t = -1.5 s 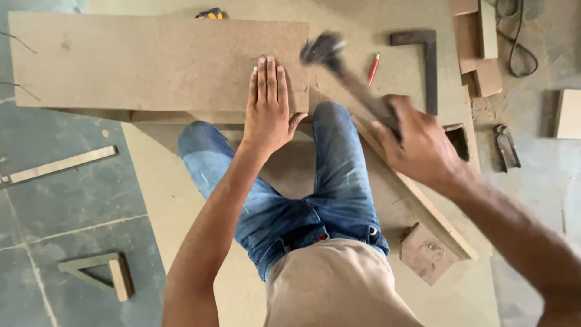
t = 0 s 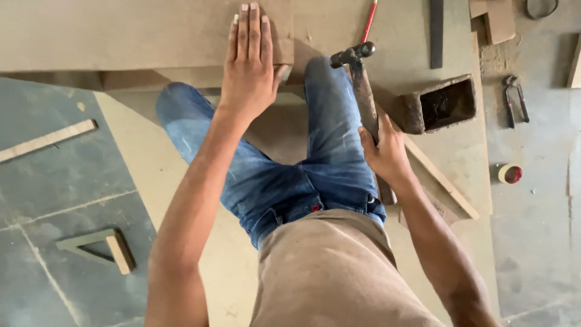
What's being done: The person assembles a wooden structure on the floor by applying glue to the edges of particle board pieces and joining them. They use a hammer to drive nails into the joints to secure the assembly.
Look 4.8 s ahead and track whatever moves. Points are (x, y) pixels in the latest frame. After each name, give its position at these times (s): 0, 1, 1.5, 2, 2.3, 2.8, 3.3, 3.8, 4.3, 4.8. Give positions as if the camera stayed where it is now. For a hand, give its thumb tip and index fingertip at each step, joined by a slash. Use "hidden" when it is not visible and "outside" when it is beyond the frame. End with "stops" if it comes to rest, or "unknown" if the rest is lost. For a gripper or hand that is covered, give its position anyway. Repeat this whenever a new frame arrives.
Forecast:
ball-peen hammer: (366, 111) (371, 127) (369, 126) (376, 128) hidden hidden hidden (204, 141) stops
particle board box assembly: (145, 35) (178, 50) (171, 53) (164, 57) (104, 63) (134, 56) (130, 51) (134, 42) (152, 53) (167, 54)
left hand: (287, 68)/(263, 18) (267, 66)/(234, 16) unknown
right hand: (362, 128)/(373, 108) (360, 145)/(373, 136) (356, 145)/(369, 139) (368, 132)/(382, 123) (314, 9)/(303, 5) outside (248, 1)/outside (227, 54)/(226, 33) (221, 62)/(219, 49) (225, 55)/(226, 36)

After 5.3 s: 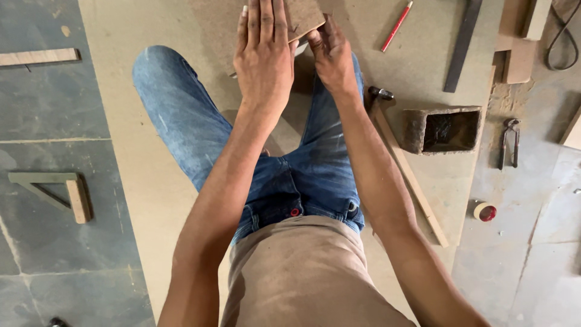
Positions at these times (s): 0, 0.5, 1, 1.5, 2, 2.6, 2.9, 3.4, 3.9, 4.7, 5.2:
ball-peen hammer: (377, 102) (377, 102) (377, 102) (377, 102) (377, 102) (377, 102) (380, 100) (382, 100) (384, 101) (321, 47) (160, 91)
particle board box assembly: (256, 18) (258, 21) (259, 22) (254, 23) (243, 25) (227, 45) (194, 70) (195, 77) (200, 78) (186, 66) (179, 55)
left hand: (297, 40)/outside (302, 40)/outside (303, 39)/outside (287, 47)/outside (246, 71)/(203, 59) (242, 78)/(259, 72) (226, 77)/(241, 56) (227, 82)/(233, 74) (229, 81)/(238, 74) (226, 73)/(231, 69) (222, 73)/(230, 68)
right hand: (308, 31)/(310, 8) (308, 33)/(308, 14) (312, 36)/(314, 13) (306, 34)/(309, 14) (301, 38)/(304, 35) (291, 53)/(281, 53) (345, 61)/(341, 51) (387, 104)/(389, 101) (372, 110)/(377, 105) (357, 70)/(357, 59) (270, 75)/(270, 45)

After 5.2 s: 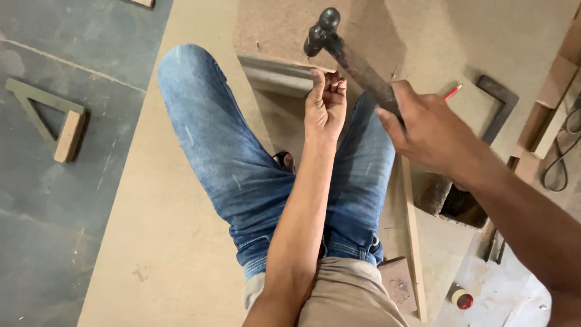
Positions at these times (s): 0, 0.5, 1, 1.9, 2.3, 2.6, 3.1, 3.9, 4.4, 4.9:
ball-peen hammer: (372, 85) (425, 155) (399, 101) (470, 158) (364, 84) (405, 103) (403, 163) (390, 173) (388, 152) (395, 138)
particle board box assembly: (290, 32) (293, 37) (285, 50) (286, 49) (285, 47) (286, 54) (271, 55) (273, 56) (296, 45) (302, 3)
left hand: (314, 73)/(320, 74) (319, 75)/(324, 77) (312, 76)/(321, 73) (317, 80)/(324, 79) (318, 78)/(320, 77) (318, 79)/(324, 75) (325, 93)/(280, 74) (271, 86)/(225, 61) (356, 115)/(331, 83) (243, 69)/(235, 30)
right hand: (381, 114)/(394, 92) (376, 123)/(389, 99) (390, 122)/(405, 112) (389, 131)/(399, 117) (363, 116)/(379, 96) (392, 122)/(397, 118) (392, 167)/(393, 171) (382, 174)/(383, 177) (382, 169)/(382, 171) (357, 114)/(373, 94)

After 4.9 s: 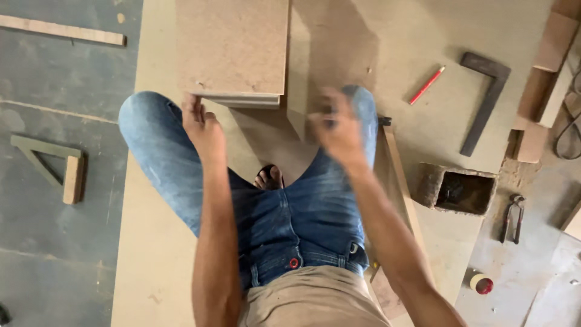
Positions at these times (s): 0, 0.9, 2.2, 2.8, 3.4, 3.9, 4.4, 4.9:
particle board box assembly: (233, 45) (366, 8) outside outside (296, 27) (263, 43) (245, 51) (250, 59)
left hand: (208, 114)/(191, 86) (366, 102)/(363, 83) outside (240, 90)/(233, 65) (201, 38)/(204, 10) (199, 72)/(196, 47) (188, 47)/outside (198, 50)/(199, 4)
right hand: (316, 119)/(325, 97) (431, 57)/(428, 54) (456, 45)/(464, 37) (358, 88)/(357, 76) (258, 103)/(264, 86) (258, 99)/(273, 88) (259, 97)/(273, 77) (263, 101)/(278, 86)

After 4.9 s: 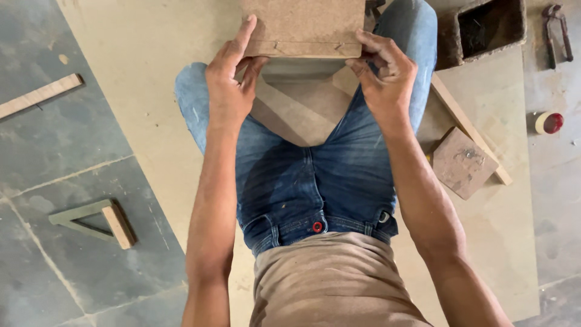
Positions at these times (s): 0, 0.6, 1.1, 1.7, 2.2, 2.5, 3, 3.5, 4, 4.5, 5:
ball-peen hammer: (372, 12) (372, 12) (372, 12) (372, 12) (372, 12) (372, 12) (372, 12) (379, 76) (452, 100) (408, 118) (427, 117)
particle board box assembly: (304, 25) (305, 34) (302, 40) (304, 39) (296, 32) (300, 36) (294, 45) (298, 41) (297, 41) (298, 39) (302, 32)
left hand: (264, 58)/(252, 16) (264, 64)/(253, 22) (326, 89)/(321, 43) (330, 72)/(336, 37) (326, 80)/(327, 44) (332, 81)/(326, 47) (332, 86)/(322, 47) (338, 83)/(326, 47) (333, 82)/(324, 48) (340, 78)/(330, 41) (343, 80)/(332, 42)
right hand: (349, 59)/(359, 34) (348, 65)/(362, 39) (344, 70)/(360, 44) (351, 80)/(361, 56) (343, 84)/(352, 65) (341, 86)/(354, 71) (339, 92)/(352, 73) (362, 86)/(372, 73) (425, 114)/(427, 104) (382, 128)/(378, 115) (391, 126)/(384, 114)

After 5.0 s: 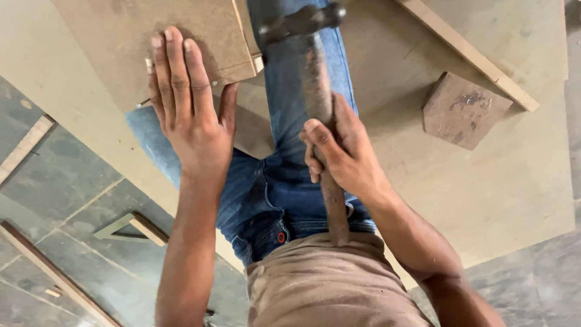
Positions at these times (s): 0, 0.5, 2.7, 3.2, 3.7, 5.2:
ball-peen hammer: (322, 123) (342, 118) (376, 20) hidden hidden (355, 127)
particle board box assembly: (159, 38) (158, 37) (176, 57) (178, 67) (177, 59) (173, 49)
left hand: (236, 78)/(189, 42) (239, 78)/(192, 42) (242, 74)/(189, 37) (245, 76)/(193, 43) (254, 84)/(192, 38) (256, 68)/(198, 30)
right hand: (311, 122)/(310, 99) (331, 117)/(328, 98) (338, 23)/(350, 20) unknown

